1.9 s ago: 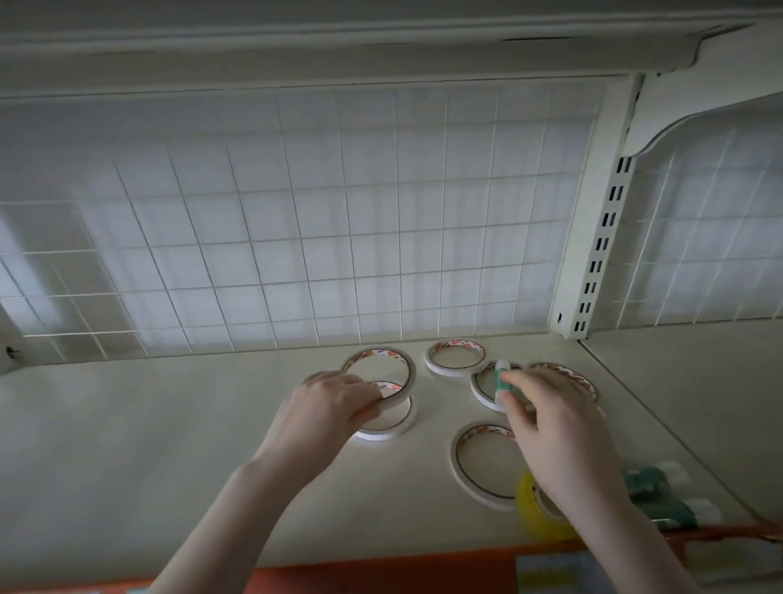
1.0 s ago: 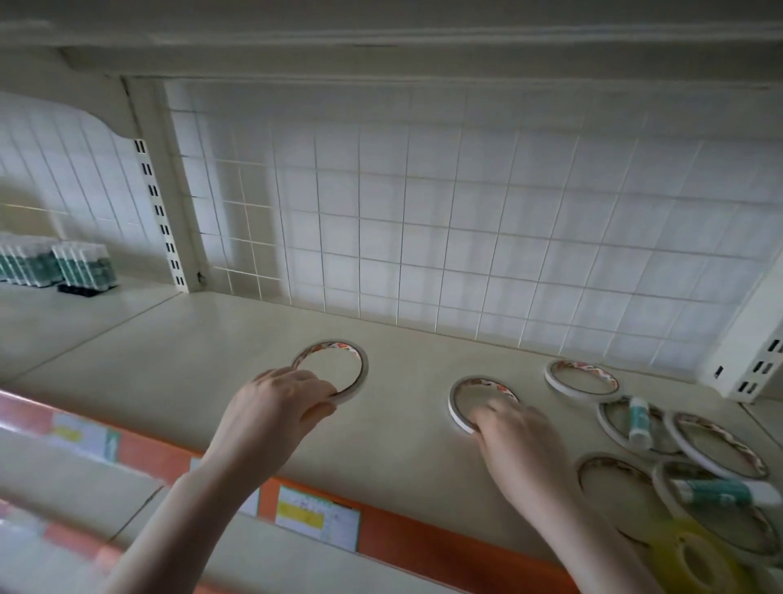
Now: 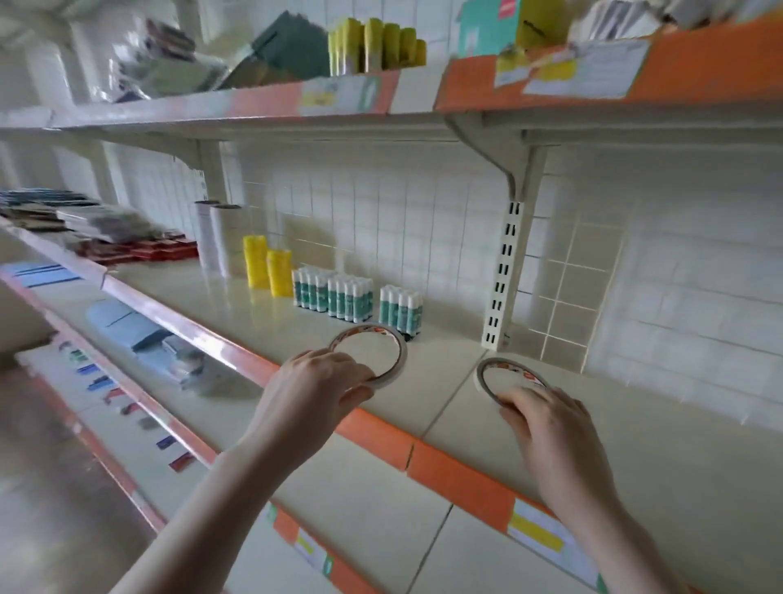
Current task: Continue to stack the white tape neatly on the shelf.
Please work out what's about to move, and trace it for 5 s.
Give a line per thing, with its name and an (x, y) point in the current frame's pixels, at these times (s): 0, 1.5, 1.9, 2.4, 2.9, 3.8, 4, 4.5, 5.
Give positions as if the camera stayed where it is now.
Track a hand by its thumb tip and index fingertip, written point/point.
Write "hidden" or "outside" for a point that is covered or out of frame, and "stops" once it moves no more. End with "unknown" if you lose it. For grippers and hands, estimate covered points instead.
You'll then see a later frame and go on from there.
white tape roll: (367, 355) (155, 211) (152, 208) (163, 202) (190, 188) (201, 197) stops
white tape roll: (513, 383) (229, 200) (228, 204) (226, 205) stops
left hand: (366, 397)/(365, 392) (156, 224)/(152, 226) (151, 222)/(152, 224) (161, 213)/(162, 217) (190, 195)/(196, 195) (200, 204)/(207, 202) (201, 204)/(207, 202) (203, 198)/(213, 192) (212, 209)/(218, 205)
right hand: (505, 420)/(500, 409) (216, 203)/(217, 204) (219, 203)/(219, 204) (218, 205)/(217, 206) (217, 208)/(231, 214) (230, 231)/(245, 238) (230, 232)/(245, 239) (233, 235)/(247, 242) (248, 244)/(254, 246)

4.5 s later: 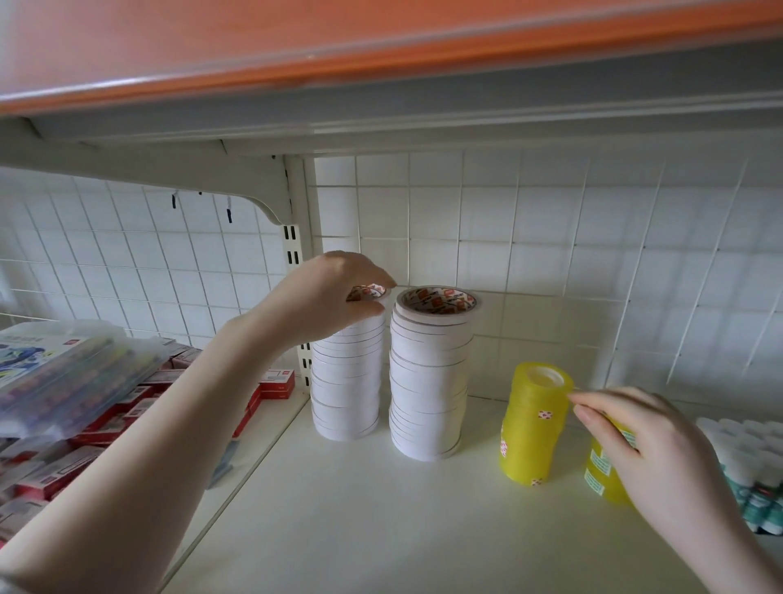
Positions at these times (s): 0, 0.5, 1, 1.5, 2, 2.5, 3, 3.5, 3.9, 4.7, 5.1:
left hand: (381, 300)/(397, 280) (416, 325)/(424, 311) (414, 329)/(429, 311) (504, 466)/(494, 412) outside unknown
right hand: (583, 407)/(567, 402) (604, 415)/(590, 408) (617, 414)/(604, 406) outside outside unknown

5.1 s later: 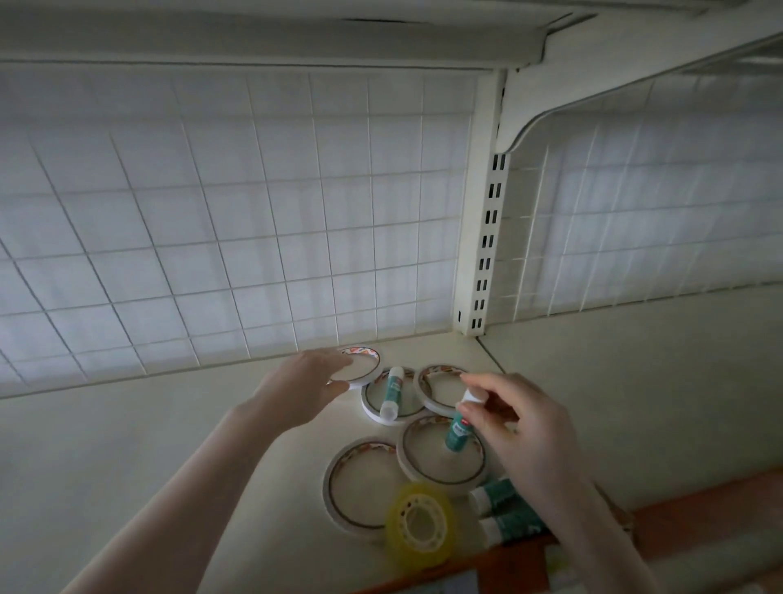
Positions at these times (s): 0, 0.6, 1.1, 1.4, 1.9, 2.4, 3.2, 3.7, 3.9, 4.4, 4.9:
white tape roll: (352, 366) (348, 367) (231, 384) outside outside hidden outside outside outside outside hidden
green and white glue stick: (465, 420) (475, 424) (417, 408) (250, 453) outside outside outside outside outside outside outside
left hand: (346, 380)/(352, 358) (352, 385)/(349, 389) (241, 413)/(252, 405) outside/(1, 517) unknown
right hand: (459, 405)/(458, 380) (473, 407)/(470, 382) (411, 393)/(415, 369) (244, 435)/(245, 410) outside outside outside outside outside outside outside

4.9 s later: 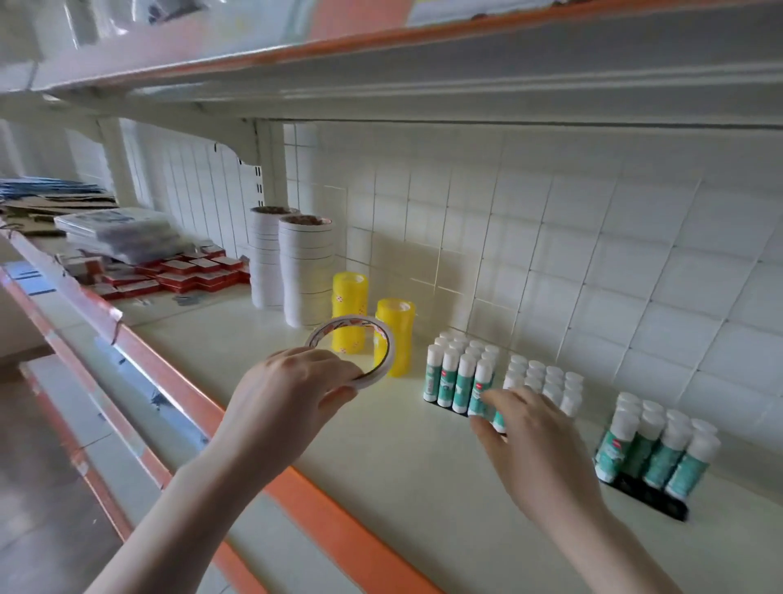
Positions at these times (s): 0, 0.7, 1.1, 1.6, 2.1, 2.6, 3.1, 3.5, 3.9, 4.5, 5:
white tape roll: (350, 353) (184, 242) (241, 195) (273, 205) stops
left hand: (352, 399)/(357, 387) (169, 270)/(169, 259) (229, 206)/(241, 200) (259, 211)/(270, 205) (261, 214)/(271, 210) (240, 210)/(254, 191) (239, 300)/(252, 273) (382, 459)/(397, 403) outside unknown
right hand: (475, 438)/(485, 425) (277, 367)/(287, 353) (268, 304)/(282, 294) (266, 305)/(281, 296) (279, 316)/(290, 306) (294, 336)/(309, 330) (345, 418)/(358, 403) outside unknown

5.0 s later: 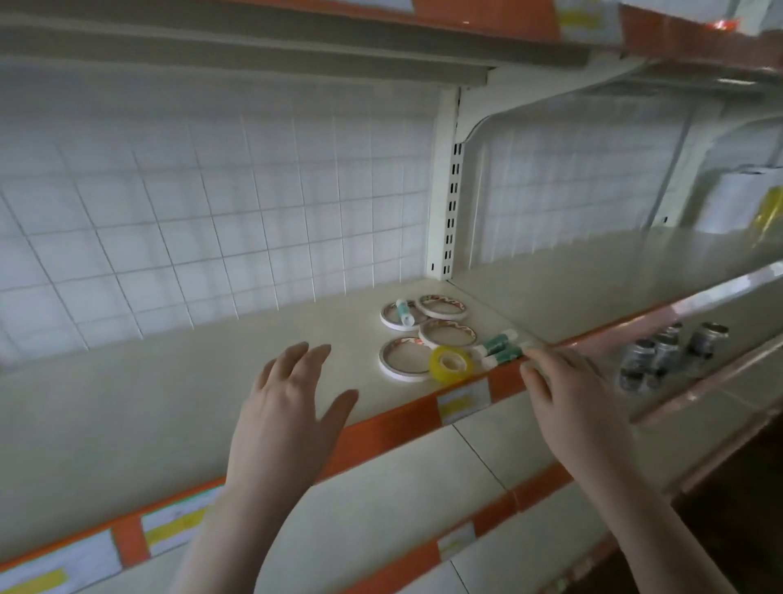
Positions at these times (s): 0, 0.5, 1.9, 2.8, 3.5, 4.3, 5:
white tape roll: (442, 306) (442, 306) (502, 289) (455, 288) (6, 432) outside outside
green and white glue stick: (405, 312) (405, 312) hidden (394, 290) outside outside outside
left hand: (350, 393)/(325, 346) (367, 324)/(340, 295) (410, 293)/(398, 289) (389, 275)/(386, 269) outside outside outside
right hand: (529, 372)/(529, 357) (454, 293)/(448, 285) (506, 310)/(511, 301) (464, 310)/(465, 300) outside outside outside

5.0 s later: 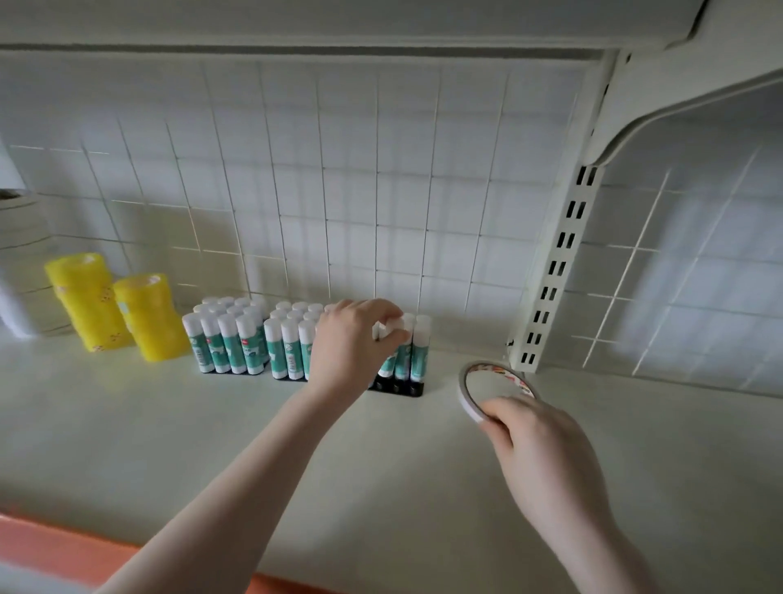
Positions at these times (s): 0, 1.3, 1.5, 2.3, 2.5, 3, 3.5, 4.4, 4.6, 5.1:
white tape roll: (498, 393) (500, 367) (467, 333) outside outside outside outside stops
left hand: (403, 327)/(397, 314) (388, 347)/(380, 322) (336, 330)/(325, 313) outside outside outside outside outside outside outside
right hand: (489, 439)/(494, 441) (494, 398)/(493, 404) (466, 357)/(465, 370) outside/(1, 287) outside outside outside outside outside/(6, 197) (91, 415)/(140, 390)

